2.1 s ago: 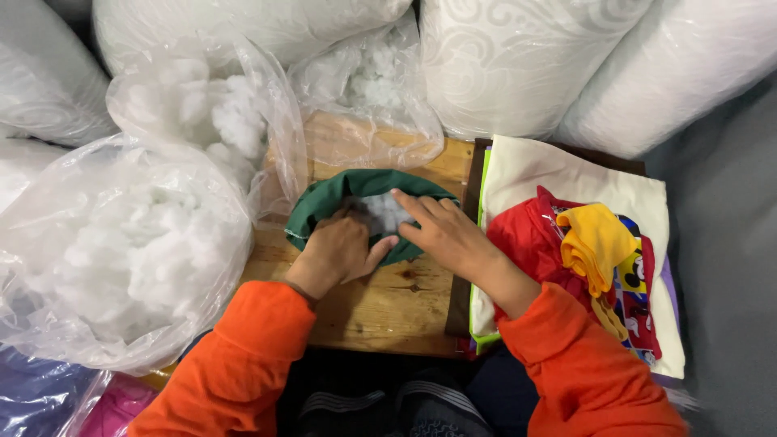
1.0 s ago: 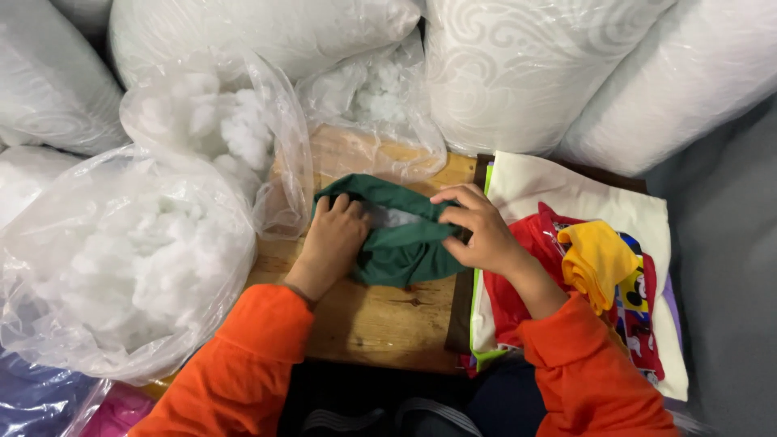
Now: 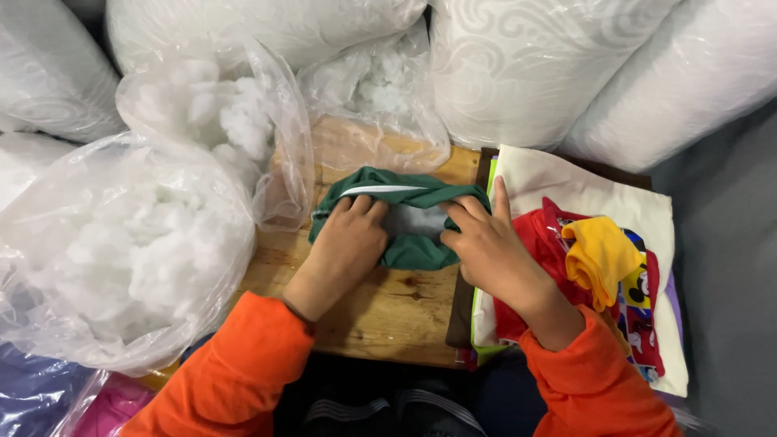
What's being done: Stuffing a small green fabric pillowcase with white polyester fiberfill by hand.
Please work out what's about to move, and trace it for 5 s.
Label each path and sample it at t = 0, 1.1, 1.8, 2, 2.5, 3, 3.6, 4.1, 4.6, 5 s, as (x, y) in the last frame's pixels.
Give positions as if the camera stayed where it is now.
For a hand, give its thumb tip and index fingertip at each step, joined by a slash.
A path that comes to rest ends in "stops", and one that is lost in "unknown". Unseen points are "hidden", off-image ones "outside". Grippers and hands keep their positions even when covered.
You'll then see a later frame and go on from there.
small green fabric pillowcase: (401, 221) (398, 242) (394, 237) (392, 240) (395, 241) (391, 239) (384, 258) stops
handful of white fiberfill: hidden hidden hidden hidden hidden hidden (125, 292) (177, 268) (263, 245) (418, 223)
left hand: (378, 240)/(377, 231) (372, 231)/(375, 225) (380, 239)/(376, 236) (374, 232)/(381, 210) (376, 235)/(392, 214) (370, 234)/(382, 232) (237, 234)/(248, 195) (197, 291)/(154, 227) (254, 253)/(256, 195) (404, 227)/(424, 196)
right hand: (466, 253)/(448, 242) (402, 258)/(411, 260) (402, 277)/(406, 266) (401, 290)/(410, 273) (398, 264)/(398, 242) (400, 261)/(404, 243) (254, 270)/(245, 238) (193, 277)/(172, 256) (286, 252)/(269, 231) (430, 235)/(424, 214)

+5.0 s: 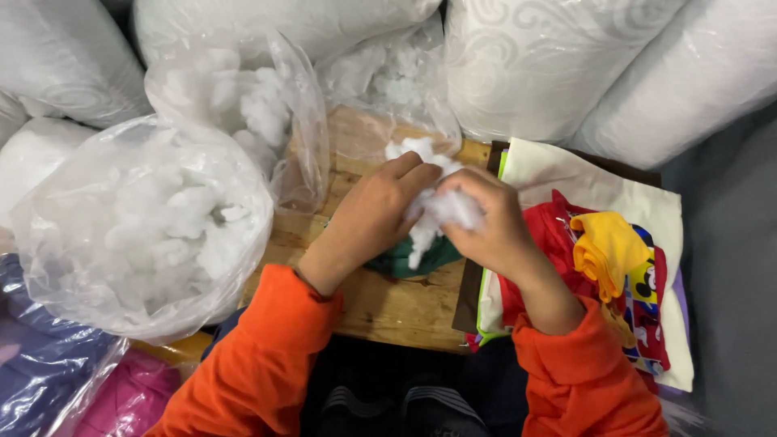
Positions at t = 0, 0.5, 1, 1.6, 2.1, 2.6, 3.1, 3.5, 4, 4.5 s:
small green fabric pillowcase: (415, 248) (417, 231) (417, 243) (413, 251) (421, 245) (417, 246) (412, 255) (438, 223) (417, 250) (426, 251)
handful of white fiberfill: (433, 200) (406, 202) (407, 233) (416, 229) (399, 229) (399, 252) (407, 247) (436, 225) (412, 228) (434, 231)
left hand: (418, 208)/(439, 176) (390, 235)/(394, 205) (390, 257)/(400, 239) (401, 247)/(405, 255) (375, 228)/(371, 171) (407, 255)/(414, 234) (406, 220)/(381, 237) (430, 255)/(441, 192) (401, 246)/(384, 229) (389, 269)/(406, 229)
right hand: (443, 215)/(438, 194) (420, 231)/(397, 218) (432, 234)/(435, 248) (437, 240)/(409, 187) (415, 237)/(396, 209) (407, 278)/(412, 261) (420, 288)/(437, 264) (429, 248)/(433, 243) (400, 296)/(410, 252) (474, 261)/(474, 242)

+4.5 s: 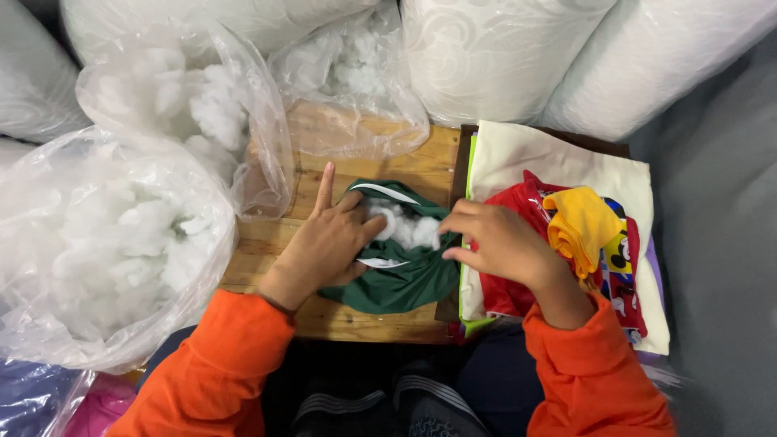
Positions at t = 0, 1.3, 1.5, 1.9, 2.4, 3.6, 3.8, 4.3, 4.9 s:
small green fabric pillowcase: (398, 248) (438, 217) (454, 210) (390, 230) (435, 204) (386, 220) stops
left hand: (362, 269)/(375, 227) (371, 221)/(367, 238) (380, 218)/(365, 216) (324, 201)/(321, 196) (349, 216)/(352, 209) (360, 304)/(376, 257) (375, 283)/(375, 263) (366, 284)/(373, 261) (380, 210)/(376, 167)
right hand: (446, 253)/(445, 234) (520, 219)/(494, 228) (549, 196)/(546, 208) (480, 228)/(488, 224) (594, 177)/(555, 184) (338, 213)/(317, 173) (331, 205)/(318, 186) (369, 175)/(357, 138) (394, 191)/(394, 156)

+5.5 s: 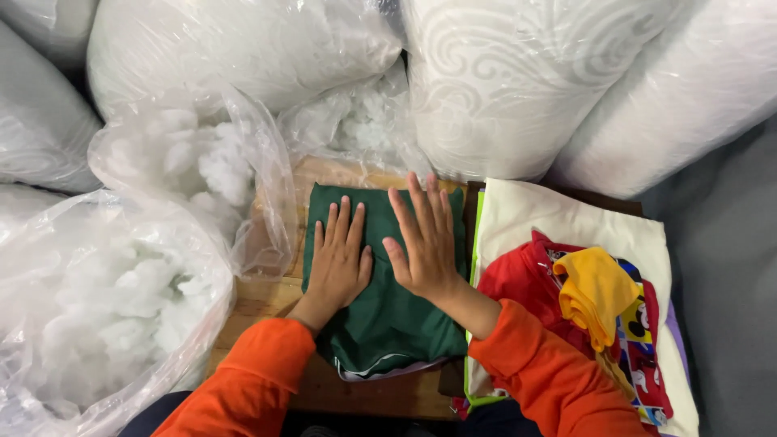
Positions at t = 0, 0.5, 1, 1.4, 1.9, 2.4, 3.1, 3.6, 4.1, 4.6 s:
small green fabric pillowcase: (385, 279) (388, 274) (388, 278) (393, 269) (382, 276) (400, 219) (395, 291) (381, 298) stops
left hand: (368, 246)/(362, 206) (379, 261)/(372, 218) (365, 248)/(329, 215) (363, 273)/(346, 253) (408, 326)/(417, 305) (365, 307)/(368, 257) (381, 333)/(380, 299) (377, 272)/(376, 240) (377, 267)/(369, 228) (376, 272)/(366, 227)
right hand: (384, 237)/(390, 189) (389, 243)/(390, 206) (400, 227)/(408, 185) (385, 236)/(379, 212) (370, 281)/(373, 215) (471, 220)/(481, 188) (375, 245)/(384, 212) (375, 263)/(373, 228) (401, 234)/(410, 200) (377, 254)/(383, 224)

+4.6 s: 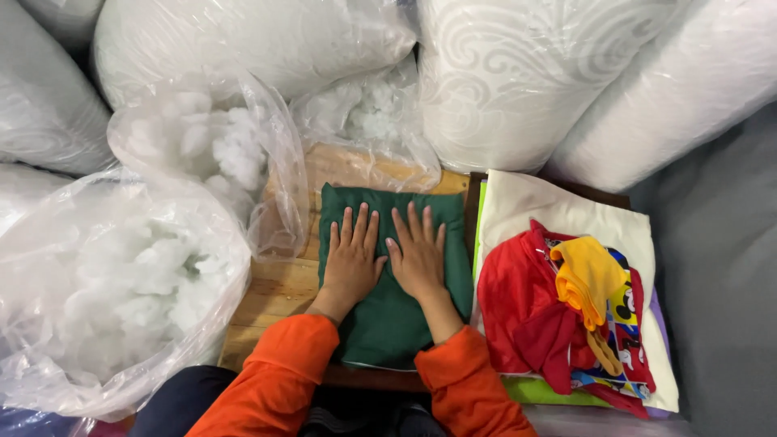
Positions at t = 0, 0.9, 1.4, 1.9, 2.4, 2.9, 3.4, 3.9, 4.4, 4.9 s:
small green fabric pillowcase: (396, 277) (396, 277) (396, 277) (387, 268) (393, 260) (403, 236) (382, 245) (462, 269) (400, 252) (411, 248)
left hand: (385, 257)/(376, 214) (381, 254)/(350, 203) (401, 262)/(396, 219) (359, 358)/(372, 326) (388, 302)/(374, 292) (360, 247)/(366, 243) (318, 216)/(349, 208) (389, 257)/(396, 256) (340, 232)/(329, 197) (383, 252)/(374, 237)
right hand: (388, 238)/(393, 210) (389, 220)/(394, 188) (431, 218)/(447, 194) (434, 276)/(431, 254) (401, 320)/(412, 303) (486, 249)/(475, 231) (453, 252)/(435, 247) (492, 239)/(468, 230) (442, 292)/(449, 234) (468, 274)/(464, 277)

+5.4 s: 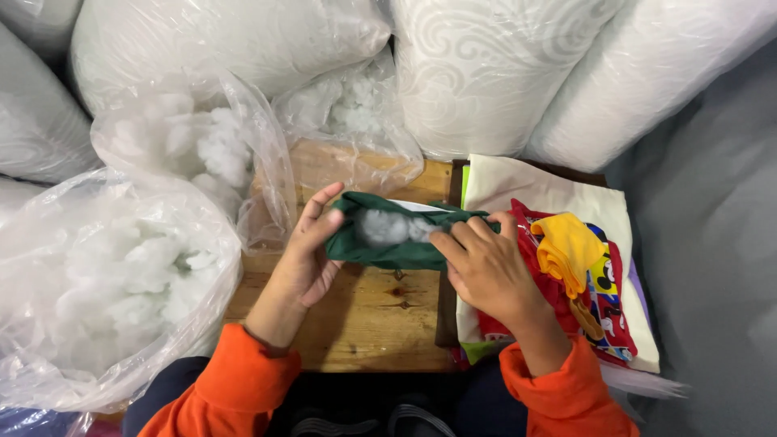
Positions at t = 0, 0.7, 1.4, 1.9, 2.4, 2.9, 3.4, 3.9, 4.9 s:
small green fabric pillowcase: (401, 232) (396, 242) (400, 250) (381, 252) (370, 223) (380, 226) (384, 227) (375, 210) (367, 206)
left hand: (337, 216)/(338, 189) (342, 208)/(360, 209) (358, 225)/(369, 216) (374, 247)/(382, 244) (357, 219)/(356, 215) (374, 252)/(384, 236) (366, 227)/(370, 215) (358, 232)/(369, 234) (366, 225)/(366, 231)
right hand: (452, 255)/(437, 238) (460, 250)/(456, 240) (384, 268)/(392, 250) (384, 273)/(400, 252) (416, 258)/(398, 228) (413, 257)/(404, 239) (420, 286)/(432, 267) (410, 251)/(400, 226) (405, 235)/(412, 245)

